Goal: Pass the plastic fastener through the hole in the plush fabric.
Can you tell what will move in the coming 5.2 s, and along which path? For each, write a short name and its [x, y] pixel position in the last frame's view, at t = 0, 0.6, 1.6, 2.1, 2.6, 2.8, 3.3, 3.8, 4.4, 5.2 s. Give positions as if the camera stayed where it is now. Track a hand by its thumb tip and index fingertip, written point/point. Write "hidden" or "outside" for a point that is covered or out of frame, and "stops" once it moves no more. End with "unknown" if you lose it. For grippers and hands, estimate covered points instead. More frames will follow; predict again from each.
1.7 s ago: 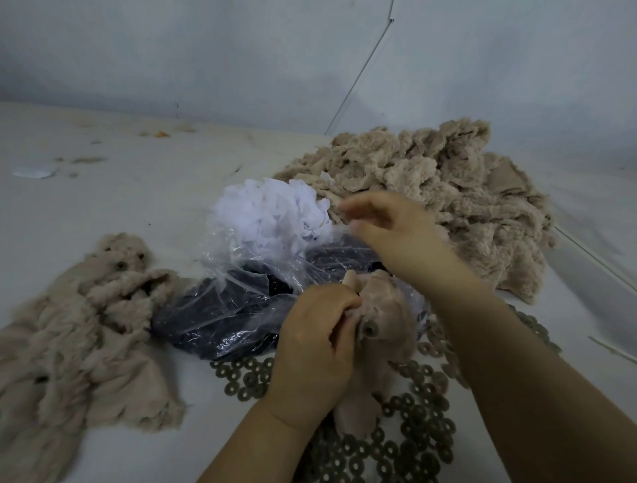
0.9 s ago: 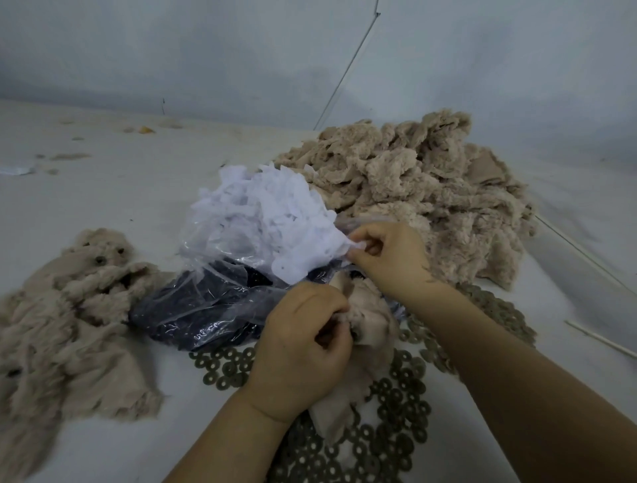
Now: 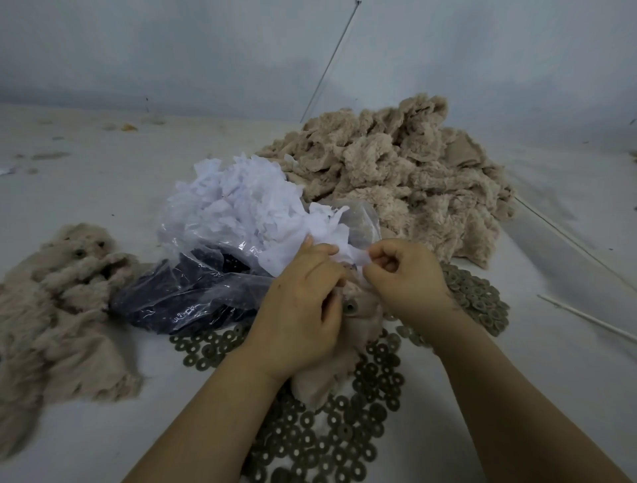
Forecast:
beige plush fabric piece: [343, 344] [329, 338] [363, 338] [350, 335] [349, 346] [355, 341] [374, 339] [351, 332] [346, 345] [350, 342]
curved white fabric strip: [355, 257] hidden [375, 251] [354, 264] [343, 279] [347, 281] [372, 296] [391, 292] [390, 326] [395, 325]
left hand: [332, 288]/[342, 286] [324, 265]/[331, 267] [343, 309]/[352, 307] [326, 300]/[342, 285] [333, 300]/[349, 278] [337, 304]/[355, 282] [350, 311]/[370, 306] [329, 302]/[334, 256] [331, 305]/[343, 281] [333, 305]/[341, 268]
right hand: [365, 266]/[358, 263] [337, 247]/[332, 247] [379, 260]/[372, 260] [371, 273]/[360, 268] [358, 285]/[351, 272] [364, 282]/[350, 259] [369, 268]/[360, 274] [378, 268]/[375, 278] [360, 291]/[366, 291] [357, 286]/[354, 285]

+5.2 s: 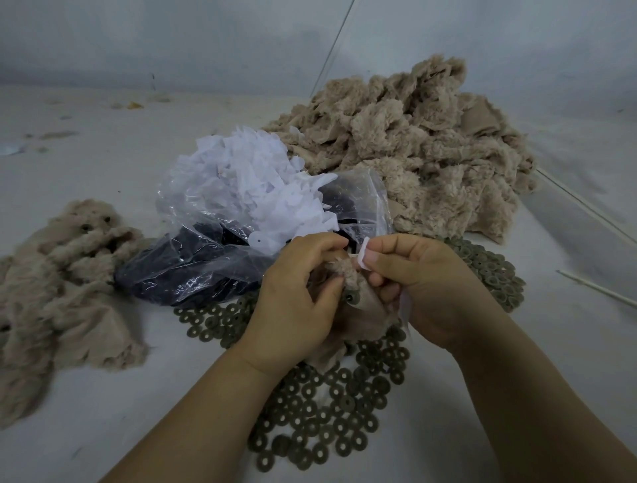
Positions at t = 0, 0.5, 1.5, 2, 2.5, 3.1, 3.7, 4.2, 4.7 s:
curved white fabric strip: [400, 297] [390, 304] [389, 305] [391, 308] [391, 311] [390, 310] [385, 314] [388, 322] [387, 320]
left hand: [336, 277]/[344, 238] [337, 278]/[346, 233] [333, 277]/[345, 269] [339, 271]/[347, 268] [341, 268]/[349, 269] [332, 264]/[344, 251] [330, 278]/[346, 267] [334, 277]/[356, 269] [337, 277]/[355, 269]
right hand: [361, 257]/[358, 256] [362, 259]/[350, 258] [362, 251]/[373, 272] [348, 257]/[371, 274] [357, 261]/[372, 277] [359, 254]/[359, 268] [356, 274]/[360, 283] [391, 306]/[393, 306] [384, 300]/[374, 303]

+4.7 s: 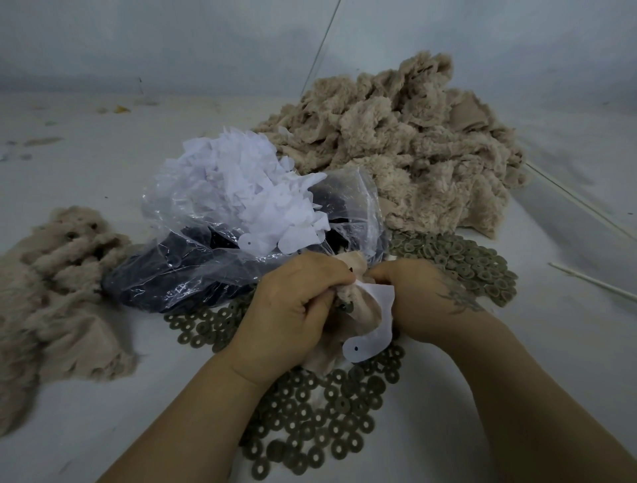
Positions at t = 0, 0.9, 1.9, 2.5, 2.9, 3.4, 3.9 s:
beige plush fabric piece: [343, 314] [348, 317] [336, 327] [326, 329] [333, 306] [324, 309] [327, 280]
curved white fabric strip: [379, 319] [373, 322] [368, 326] [353, 330] [375, 271] [355, 243] [373, 232]
olive plastic washer: hidden [344, 258] hidden hidden hidden hidden [356, 230]
left hand: [329, 277]/[346, 269] [332, 275]/[349, 265] [327, 269]/[337, 263] [317, 266]/[327, 270] [308, 255]/[310, 255] [311, 246]/[313, 234] [296, 244]/[299, 254]
right hand: [377, 299]/[368, 302] [352, 261]/[347, 248] [344, 261]/[338, 245] [340, 262]/[334, 262] [392, 259]/[381, 281] [331, 267]/[330, 278] [352, 250]/[328, 244]

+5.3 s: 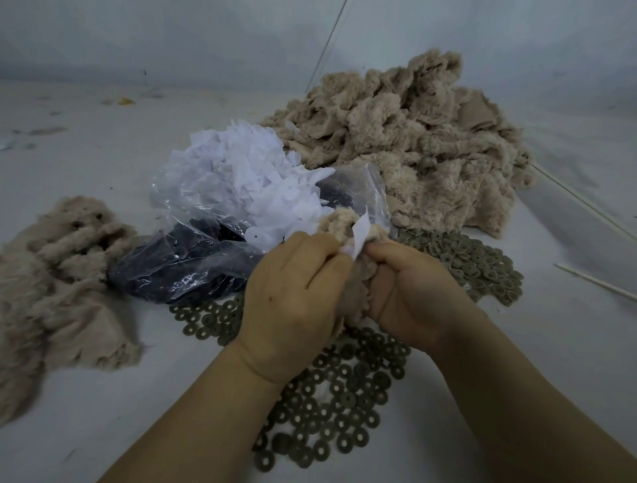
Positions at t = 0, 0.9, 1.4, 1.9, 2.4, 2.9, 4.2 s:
beige plush fabric piece: [355, 277] [348, 278] [348, 291] [362, 288] [353, 292] [350, 303] [288, 328]
curved white fabric strip: [360, 233] [358, 244] [361, 240] [352, 239] [350, 247] [350, 249] [306, 277]
left hand: [336, 249]/[335, 255] [340, 257]/[318, 229] [326, 248]/[325, 257] [350, 264]/[349, 268] [335, 256]/[337, 263] [340, 262]/[331, 259] [290, 286]/[289, 276]
right hand: [357, 244]/[323, 236] [362, 240]/[327, 245] [361, 238]/[331, 244] [354, 236]/[348, 263] [354, 250]/[325, 253] [357, 248]/[332, 248] [259, 241]/[264, 253]

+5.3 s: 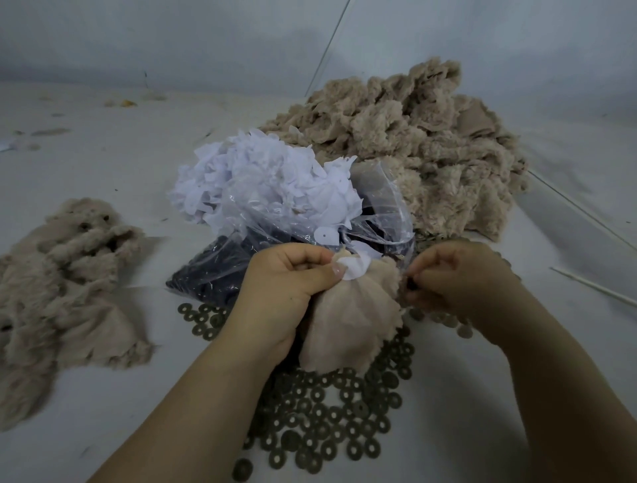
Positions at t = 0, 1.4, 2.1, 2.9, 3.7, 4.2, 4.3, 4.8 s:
beige plush fabric piece: [350, 317] [360, 301] [365, 301] [360, 304] [359, 304] [359, 295] [358, 294] [358, 303]
curved white fabric strip: [355, 264] [341, 253] [353, 253] [358, 247] [340, 245] [344, 242] [344, 242] [349, 239]
left hand: [344, 273]/[345, 264] [350, 260]/[350, 243] [355, 259]/[353, 247] [346, 261]/[348, 250] [347, 267]/[347, 261] [343, 256]/[342, 240] [334, 254]/[342, 240] [348, 264]/[349, 250]
right hand: [413, 279]/[407, 283] [356, 263]/[347, 257] [362, 269]/[349, 252] [364, 258]/[348, 262] [360, 260]/[348, 276] [377, 268]/[340, 250] [362, 274]/[336, 252] [356, 276]/[347, 262]

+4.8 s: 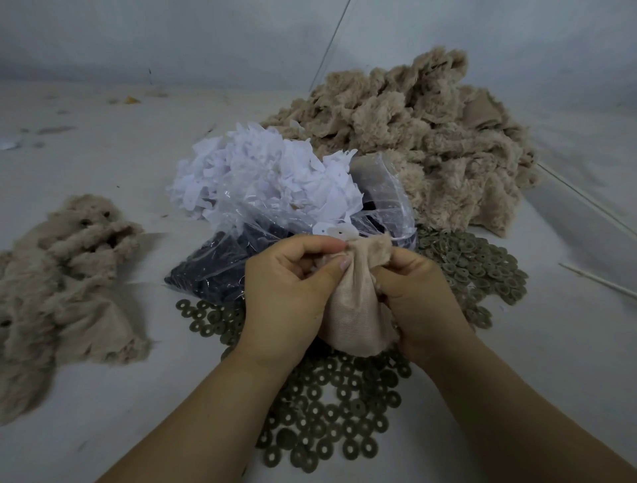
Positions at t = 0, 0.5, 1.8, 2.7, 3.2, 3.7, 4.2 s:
beige plush fabric piece: [356, 299] [358, 298] [352, 316] [364, 320] [366, 318] [364, 310] [360, 307]
curved white fabric strip: [346, 233] hidden [353, 247] [360, 252] [361, 250] [358, 250] [355, 251]
black plastic fastener: hidden hidden [341, 279] hidden hidden [357, 264] [349, 264]
left hand: [346, 259]/[346, 244] [346, 260]/[346, 246] [335, 253]/[339, 252] [350, 275]/[351, 269] [350, 273]/[354, 278] [349, 264]/[337, 280] [346, 258]/[347, 267]
right hand: [355, 271]/[345, 257] [365, 259]/[350, 271] [343, 270]/[339, 271] [356, 270]/[359, 288] [357, 256]/[348, 273] [360, 257]/[352, 266] [356, 254]/[351, 261]

